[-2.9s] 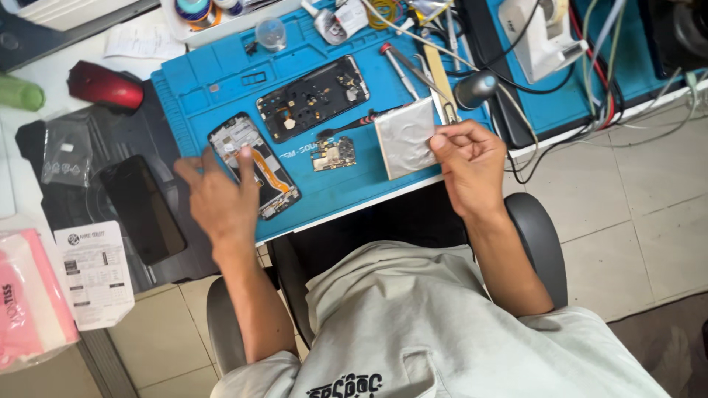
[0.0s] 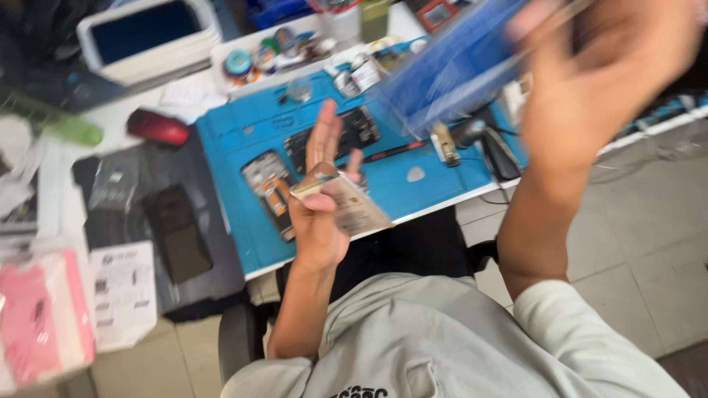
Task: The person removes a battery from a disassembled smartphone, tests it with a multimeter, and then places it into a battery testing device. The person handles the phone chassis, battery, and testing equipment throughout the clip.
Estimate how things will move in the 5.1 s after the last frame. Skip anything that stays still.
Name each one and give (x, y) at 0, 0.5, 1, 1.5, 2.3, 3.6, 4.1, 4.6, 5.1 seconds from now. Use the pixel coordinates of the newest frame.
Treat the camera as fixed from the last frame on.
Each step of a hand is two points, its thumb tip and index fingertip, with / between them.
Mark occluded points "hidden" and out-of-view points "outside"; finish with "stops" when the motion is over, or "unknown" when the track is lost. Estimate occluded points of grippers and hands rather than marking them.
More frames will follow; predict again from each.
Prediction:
silver phone battery: (348, 206) (339, 205) (399, 214) (428, 232) (459, 242) (489, 172) (492, 154) (494, 114) (491, 132)
blue battery tester board: hidden (365, 158) (391, 169) (423, 189) (446, 204) (360, 180) (382, 183) (399, 176) (395, 164)
left hand: (321, 203)/(361, 185) (322, 188)/(349, 178) (377, 197)/(385, 187) (407, 216)/(411, 211) (435, 233)/(434, 235) (379, 191)/(343, 154) (354, 209)/(348, 150) (366, 207)/(368, 167) (368, 199)/(366, 166)

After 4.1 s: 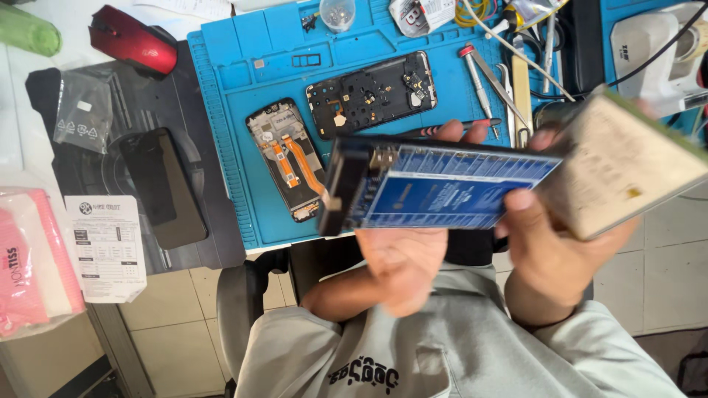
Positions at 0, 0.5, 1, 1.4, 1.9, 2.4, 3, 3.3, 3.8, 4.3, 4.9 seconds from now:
silver phone battery: (625, 164) (659, 100) (656, 145) (562, 164) (535, 151) (536, 156) (538, 164) (531, 174) (504, 158) stops
blue battery tester board: (442, 186) (467, 175) (472, 171) (471, 166) (476, 158) (481, 159) (477, 169) (473, 172) (446, 149) (446, 148) (449, 153)
left hand: (402, 246)/(400, 133) (413, 219)/(424, 159) (421, 218)/(423, 162) (425, 212)/(421, 165) (448, 200)/(424, 160) (450, 200)/(424, 159) (447, 194)/(421, 163) (440, 190)/(414, 167) (411, 168)/(403, 142) (416, 161)/(407, 136) (414, 155)/(409, 140)
right hand: (523, 186)/(648, 108) (562, 154)/(668, 61) (593, 231)/(689, 93) (505, 200)/(610, 116) (470, 176)/(574, 132) (461, 177)/(575, 140) (461, 187)/(572, 156) (458, 191)/(565, 170) (443, 173)/(527, 155) (441, 171)/(522, 153) (437, 179)/(515, 153)

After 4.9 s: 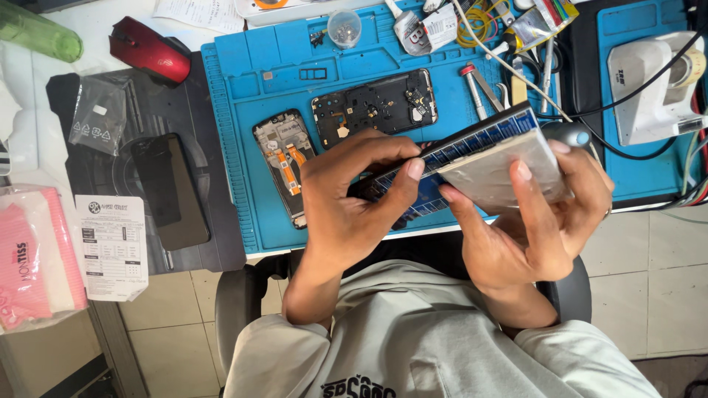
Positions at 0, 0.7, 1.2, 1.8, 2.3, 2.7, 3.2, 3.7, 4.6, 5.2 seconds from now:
silver phone battery: (503, 174) (530, 176) (540, 186) (542, 187) (537, 172) (618, 113) (626, 112) (631, 166) (657, 190) (655, 186)
blue battery tester board: (448, 166) (471, 183) (478, 193) (480, 192) (473, 185) (569, 142) (574, 143) (559, 174) (584, 194) (583, 189)
small phone motherboard: (374, 162) (374, 162) (374, 162) (374, 162) (374, 162) (374, 162) (377, 172) (400, 184) (414, 215) (418, 225)
left hand: (415, 165)/(411, 151) (417, 194)/(429, 166) (418, 207)/(427, 183) (419, 207)/(432, 185) (417, 198)/(430, 172) (386, 181)/(375, 138) (370, 198)/(358, 145) (388, 220)/(357, 171) (398, 254)/(337, 212) (403, 261)/(340, 220)
right hand: (437, 190)/(511, 169) (466, 201)/(544, 164) (475, 213)/(561, 176) (475, 217)/(571, 182) (483, 200)/(557, 163) (587, 139)/(640, 104) (599, 139)/(639, 115) (595, 182)/(648, 154) (648, 200)/(632, 219) (640, 204)/(648, 196)

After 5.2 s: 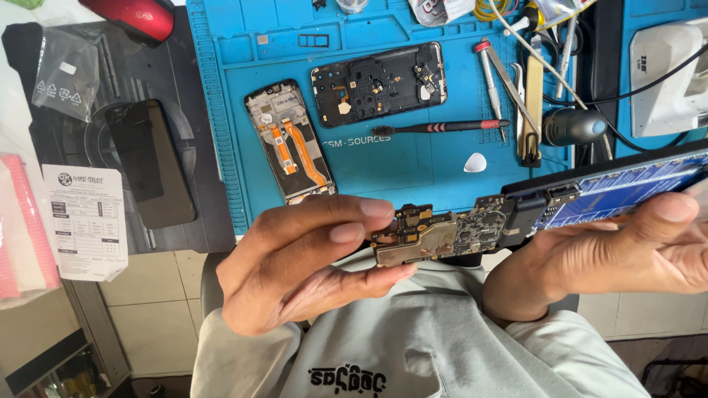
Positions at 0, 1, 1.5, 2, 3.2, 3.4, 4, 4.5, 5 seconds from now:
silver phone battery: (699, 193) outside (645, 230) (621, 256) (610, 265) (622, 263) (620, 237) stops
blue battery tester board: (614, 190) (607, 201) (533, 204) (512, 221) (508, 230) (521, 229) (524, 215) stops
small phone motherboard: (438, 232) (405, 157) stops
left hand: (414, 265)/(347, 221) (401, 192)/(400, 132) (456, 257)/(464, 168) (426, 248)/(441, 178) (418, 255)/(440, 190) (426, 259)/(446, 188) stops
right hand: (682, 213)/(686, 203) (610, 231)/outside (556, 237)/(698, 233) (542, 254)/(669, 264) (539, 273)/(652, 281) (539, 272)/(656, 275) (531, 260)/(650, 243) (530, 253)/(645, 237) (530, 257)/(647, 236)

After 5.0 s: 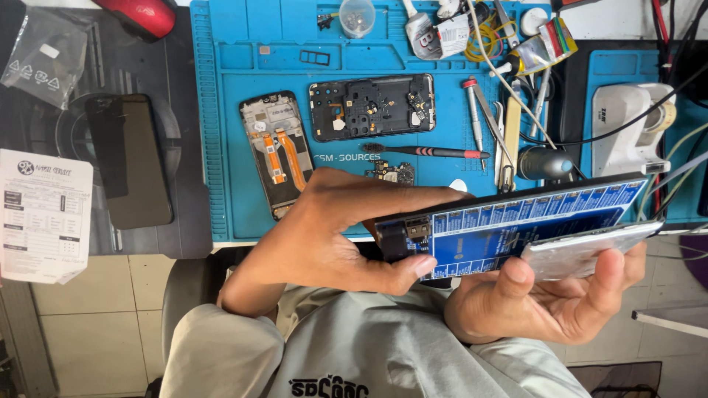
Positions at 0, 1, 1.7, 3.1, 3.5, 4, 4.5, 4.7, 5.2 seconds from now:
silver phone battery: (589, 251) (587, 260) (588, 261) (583, 261) (578, 263) (571, 259) (626, 249) (664, 222) (559, 160)
blue battery tester board: (514, 229) (513, 235) (511, 236) (509, 232) (506, 231) (500, 228) (479, 215) (476, 211) (426, 110)
left hand: (424, 266)/(450, 195) (422, 267)/(445, 203) (422, 269)/(446, 207) (417, 257)/(446, 193) (416, 250)/(439, 193) (413, 246)/(438, 186) (394, 228)/(417, 171) (388, 220)/(409, 166) (428, 205)/(398, 134)
right hand: (515, 269)/(610, 256) (512, 275)/(604, 266) (512, 272)/(604, 264) (510, 272)/(609, 268) (512, 267)/(606, 271) (499, 266)/(588, 269) (557, 258)/(648, 251) (603, 242)/(675, 227) (550, 232)/(578, 149)

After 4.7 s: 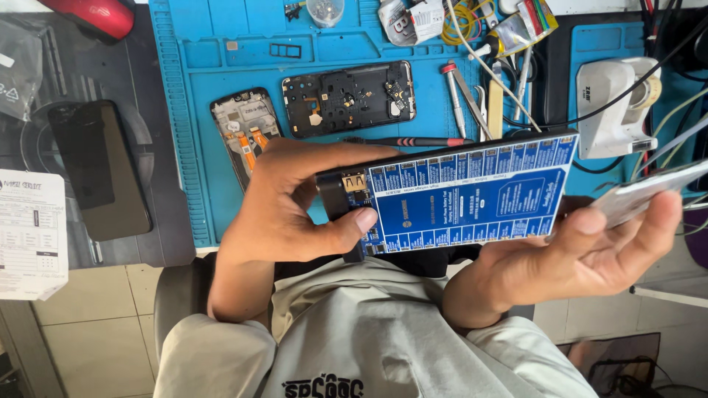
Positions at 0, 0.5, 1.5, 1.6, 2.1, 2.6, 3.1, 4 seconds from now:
silver phone battery: (647, 193) (539, 139) (583, 100) (589, 98) (594, 98) (591, 97) (592, 95) (584, 97)
blue battery tester board: (456, 197) (398, 97) (430, 208) (436, 211) (441, 213) (452, 214) stops
left hand: (369, 212)/(386, 155) (408, 194)/(373, 124) (490, 219)/(488, 189) (494, 221)/(495, 191) (503, 223)/(506, 196) (509, 222)/(510, 194) stops
right hand: (586, 218)/(659, 198) (532, 212)/(559, 126) (562, 191)/(587, 105) (567, 193)/(592, 109) (581, 197)/(595, 116) (593, 190)/(591, 114) (593, 190)/(595, 114) (592, 186)/(587, 113)

